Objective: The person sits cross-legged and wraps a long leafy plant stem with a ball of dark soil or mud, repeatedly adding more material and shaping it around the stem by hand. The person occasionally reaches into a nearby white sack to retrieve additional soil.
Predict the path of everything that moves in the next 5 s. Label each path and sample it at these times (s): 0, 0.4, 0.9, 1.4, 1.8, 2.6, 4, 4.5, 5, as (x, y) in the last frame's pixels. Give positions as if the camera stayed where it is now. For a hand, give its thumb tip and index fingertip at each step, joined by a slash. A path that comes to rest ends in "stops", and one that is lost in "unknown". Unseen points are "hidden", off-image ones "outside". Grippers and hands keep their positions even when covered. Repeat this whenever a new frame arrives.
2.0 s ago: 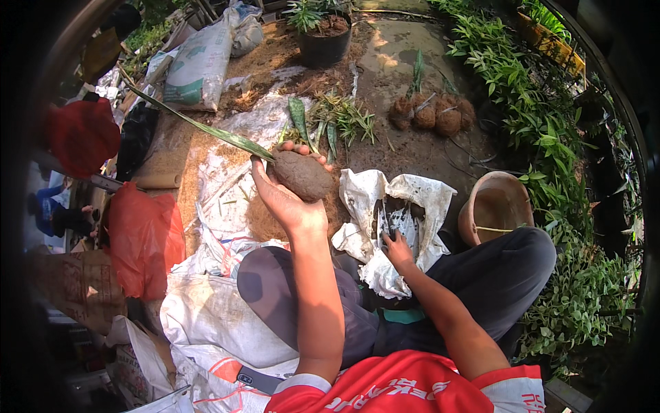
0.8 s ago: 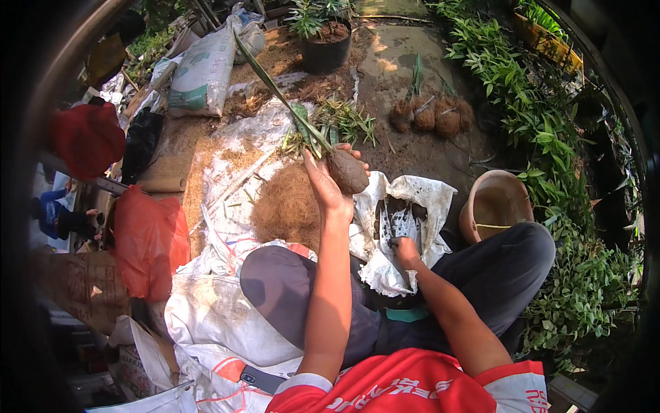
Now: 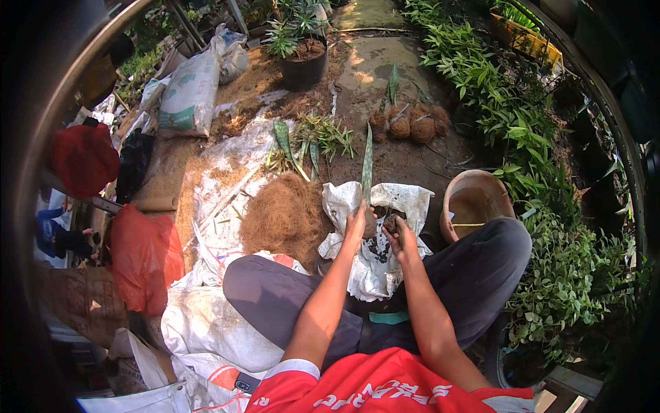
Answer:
snake plant leaf with soil ball: (368, 219) (377, 213) (375, 206) (371, 209) (378, 209) (382, 207) (380, 207) (386, 203) (386, 200)
left hand: (362, 199)/(373, 209) (371, 203)/(376, 211) (377, 203)/(380, 205) (365, 209)/(380, 205) (374, 200)/(382, 200) (391, 204)/(391, 198) (385, 202)/(387, 198) (400, 211)/(400, 196) (391, 213)/(391, 192)
right hand: (398, 218)/(392, 216) (384, 214)/(385, 210) (381, 218)/(384, 205) (370, 219)/(382, 206) (395, 197)/(389, 192) (398, 199)/(393, 190) (395, 198)/(389, 190) (398, 198)/(386, 195) (395, 201)/(382, 202)

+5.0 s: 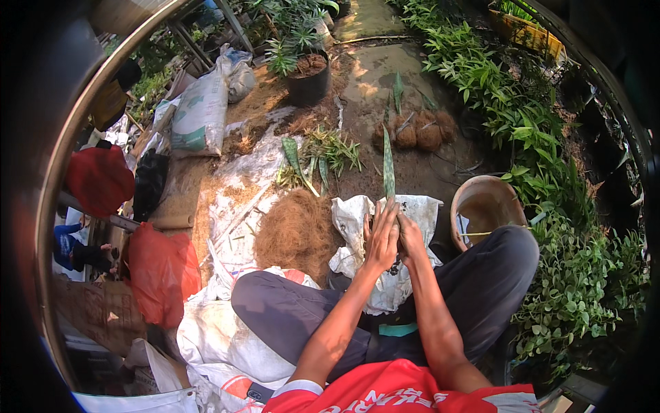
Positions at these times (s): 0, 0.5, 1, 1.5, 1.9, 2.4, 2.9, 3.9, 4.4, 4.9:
snake plant leaf with soil ball: (391, 213) (383, 216) (393, 224) (387, 216) (388, 219) (389, 221) (391, 224) (380, 218) (345, 214) (333, 215)
left hand: (396, 226)/(395, 205) (391, 211)/(395, 210) (370, 202)/(381, 196) (391, 207)/(393, 207) (397, 208)/(401, 214) (404, 213)/(402, 216) (382, 203)/(393, 202) (364, 201)/(377, 197) (320, 191)/(346, 194) (306, 193)/(332, 189)
right hand: (400, 214)/(388, 215) (395, 216)/(397, 197) (405, 201)/(381, 198) (400, 209)/(395, 202) (410, 207)/(410, 198) (417, 208)/(406, 204) (412, 202)/(401, 197) (384, 212)/(377, 209) (408, 203)/(403, 201) (385, 235)/(392, 220)

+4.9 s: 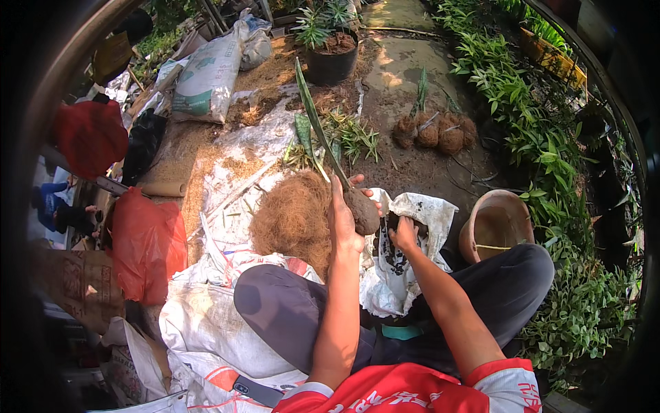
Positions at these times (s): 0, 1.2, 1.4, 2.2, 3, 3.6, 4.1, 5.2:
snake plant leaf with soil ball: (359, 208) (363, 211) (362, 211) (363, 213) (382, 217) (388, 223) (396, 221) (414, 223)
left hand: (333, 179)/(360, 179) (339, 182)/(362, 184) (339, 183)/(362, 185) (344, 186)/(365, 189) (362, 192)/(386, 199) (378, 203)/(389, 207) (402, 212)/(397, 211) (411, 208)/(402, 193)
right hand: (392, 232)/(400, 217) (398, 240)/(399, 240) (397, 239)/(401, 238) (399, 237)/(408, 237) (411, 236)/(408, 236) (435, 224)/(422, 219) (412, 236)/(413, 222) (424, 199)/(401, 202)

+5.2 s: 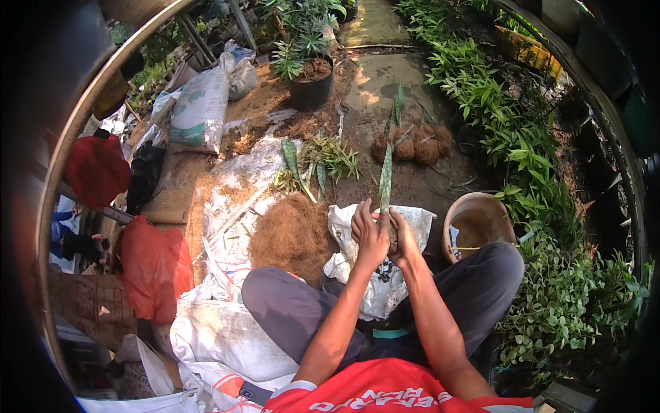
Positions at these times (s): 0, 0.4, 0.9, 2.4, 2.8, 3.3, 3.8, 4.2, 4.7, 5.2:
snake plant leaf with soil ball: (387, 229) (389, 217) (390, 220) (389, 226) (388, 227) (389, 228) (401, 219) stops
left hand: (383, 217)/(374, 204) (386, 202)/(376, 191) (397, 227)/(392, 219) (396, 217)/(393, 211) (393, 211)/(393, 210) (393, 210)/(390, 205) (387, 156)/(382, 156) (425, 204)/(411, 195) (419, 210)/(416, 204) (421, 203)/(415, 199)
right hand: (393, 207)/(374, 211) (398, 194)/(384, 199) (400, 201)/(384, 205) (397, 208)/(383, 209) (396, 207)/(382, 209) (397, 206)/(383, 210) (420, 196)/(397, 200) (438, 196)/(403, 195) (433, 197)/(399, 197) (432, 192)/(402, 195)

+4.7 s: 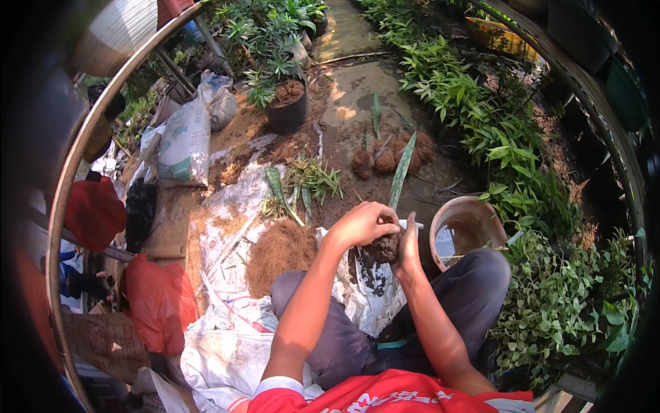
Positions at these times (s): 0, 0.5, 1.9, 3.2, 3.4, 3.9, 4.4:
snake plant leaf with soil ball: (385, 242) (385, 239) (390, 237) (387, 228) (384, 233) (390, 240) (386, 236)
left hand: (397, 232)/(394, 226) (397, 226)/(392, 221) (349, 175)/(337, 161) (395, 217)/(388, 209) (395, 224)/(396, 228) (378, 215)/(393, 227) (403, 232)/(395, 228)
right hand: (412, 214)/(379, 219) (410, 210)/(381, 217) (409, 212)/(383, 219) (400, 216)/(380, 221) (402, 219)/(394, 216) (415, 209)/(389, 214) (426, 211)/(405, 209)

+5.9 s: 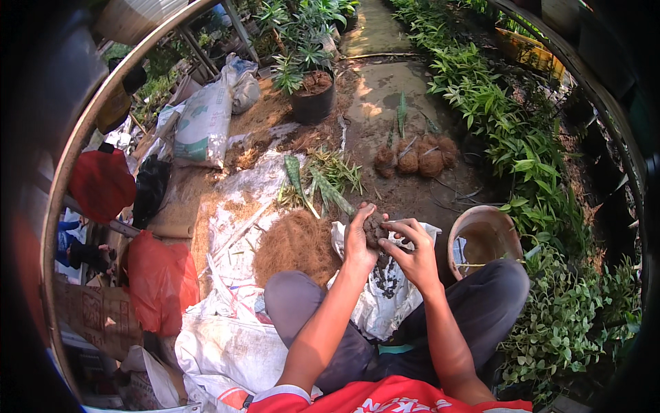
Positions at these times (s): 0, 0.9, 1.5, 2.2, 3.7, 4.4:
snake plant leaf with soil ball: (373, 227) (374, 230) (373, 230) (386, 224) (391, 229) (376, 226)
left hand: (370, 207)/(366, 204) (368, 208)/(365, 205) (371, 209)/(362, 208) (381, 207)/(383, 197) (376, 207)/(389, 207) (355, 205)/(374, 206)
right hand: (385, 243)/(387, 226) (399, 228)/(399, 226) (393, 235)/(393, 232) (398, 204)/(399, 193) (431, 204)/(411, 205) (397, 223)/(396, 219)

